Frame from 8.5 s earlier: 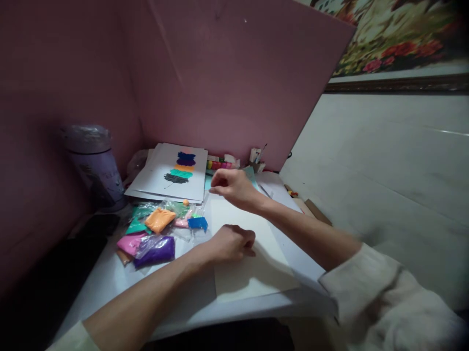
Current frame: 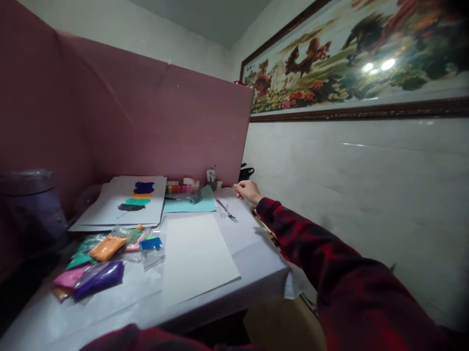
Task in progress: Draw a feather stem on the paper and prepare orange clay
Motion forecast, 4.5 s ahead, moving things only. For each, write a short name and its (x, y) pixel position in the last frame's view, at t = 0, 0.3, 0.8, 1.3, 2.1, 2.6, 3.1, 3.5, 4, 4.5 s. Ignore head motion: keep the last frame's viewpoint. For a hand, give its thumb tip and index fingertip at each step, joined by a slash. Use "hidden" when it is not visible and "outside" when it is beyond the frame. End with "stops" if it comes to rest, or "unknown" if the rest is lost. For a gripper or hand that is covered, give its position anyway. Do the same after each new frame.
right hand: (234, 183)/(234, 189) (246, 178)/(249, 177) (226, 187)/(226, 193) (230, 196)/(231, 202) (206, 220)/(207, 225) (183, 236)/(175, 240) (159, 222)/(155, 217) (154, 252)/(152, 235) unknown

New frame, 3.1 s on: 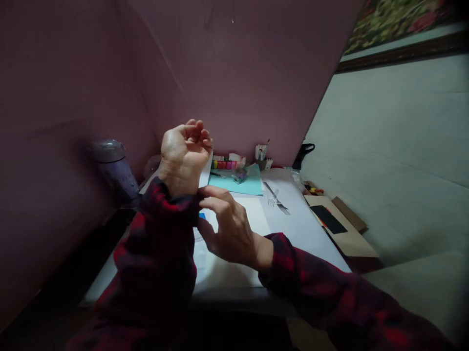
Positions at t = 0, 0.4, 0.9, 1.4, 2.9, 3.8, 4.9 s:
left hand: (196, 130)/(191, 122) (168, 118)/(159, 110) unknown
right hand: (202, 214)/(197, 210) (195, 245)/(194, 229) unknown

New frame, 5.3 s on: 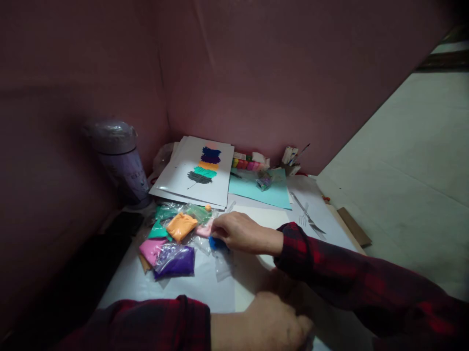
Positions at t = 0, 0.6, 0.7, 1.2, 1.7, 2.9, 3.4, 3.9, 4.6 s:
bag of orange clay: (181, 227) (178, 230) (178, 232) (184, 198) (168, 238) stops
black pen: (236, 175) (236, 175) (236, 175) (236, 175) (236, 175) (236, 175) (233, 175) (256, 185) (275, 242)
left hand: (311, 349)/(303, 324) outside/(292, 336) outside/(296, 332) (309, 349)/(298, 326) outside/(289, 342) (313, 331)/(313, 310) (308, 317)/(309, 303) (312, 335)/(314, 310) (270, 233)/(273, 236)
right hand: (219, 231)/(216, 235) (187, 226)/(192, 213) (188, 223)/(195, 217) (195, 187)/(201, 189) (194, 208)/(187, 210) (222, 194)/(227, 195) (235, 183)/(238, 178) (269, 187)/(265, 185) (291, 219)/(282, 227)

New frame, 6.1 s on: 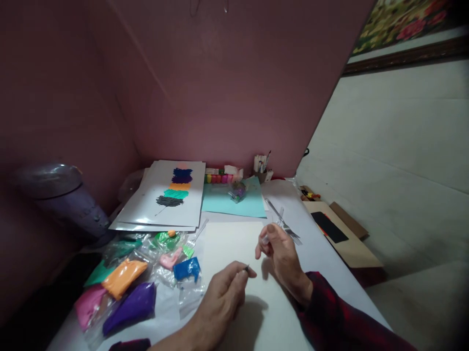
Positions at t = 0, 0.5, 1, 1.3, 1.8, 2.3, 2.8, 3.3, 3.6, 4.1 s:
black pen: (245, 272) (226, 274) (217, 243) (218, 244) (222, 242) stops
clear pen cap: (265, 240) (253, 258) (248, 256) (250, 252) (252, 248) (257, 249) stops
left hand: (245, 267)/(250, 277) (227, 249)/(231, 253) (209, 232)/(207, 237) (209, 232)/(206, 238) (213, 235)/(212, 238) (216, 236)/(214, 237) (218, 236)/(214, 235) (219, 240)/(214, 239) (218, 240)/(214, 241) (217, 235)/(213, 237)
right hand: (267, 228)/(260, 241) (252, 248)/(248, 256) (250, 260)/(245, 253) (249, 254)/(245, 246) (249, 253)/(245, 245) (250, 252)/(250, 246) (252, 251)/(251, 248) (250, 253)/(250, 252) (249, 255)/(252, 252) (249, 250)/(248, 251)

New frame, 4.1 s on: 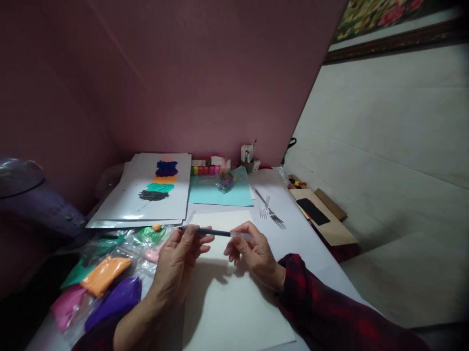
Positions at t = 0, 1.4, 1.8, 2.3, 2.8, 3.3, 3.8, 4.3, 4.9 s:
black pen: (207, 231) (205, 232) (200, 230) (215, 246) (222, 249) (248, 231) (257, 209) (240, 204) (235, 214)
clear pen cap: (241, 236) (240, 235) (255, 213) hidden hidden hidden hidden hidden hidden
left hand: (200, 226)/(197, 228) (199, 227)/(196, 228) (190, 227)/(188, 225) (210, 237)/(208, 241) (210, 237)/(213, 238) (255, 321)/(257, 277) outside/(270, 295) (282, 350)/(271, 283) outside/(268, 290)
right hand: (233, 238)/(233, 239) (231, 233)/(233, 237) (250, 212)/(248, 212) (250, 207)/(239, 205) (219, 271)/(209, 231) (238, 226)/(232, 224) (250, 203)/(248, 209) (229, 203)/(232, 206) (224, 213)/(228, 216)

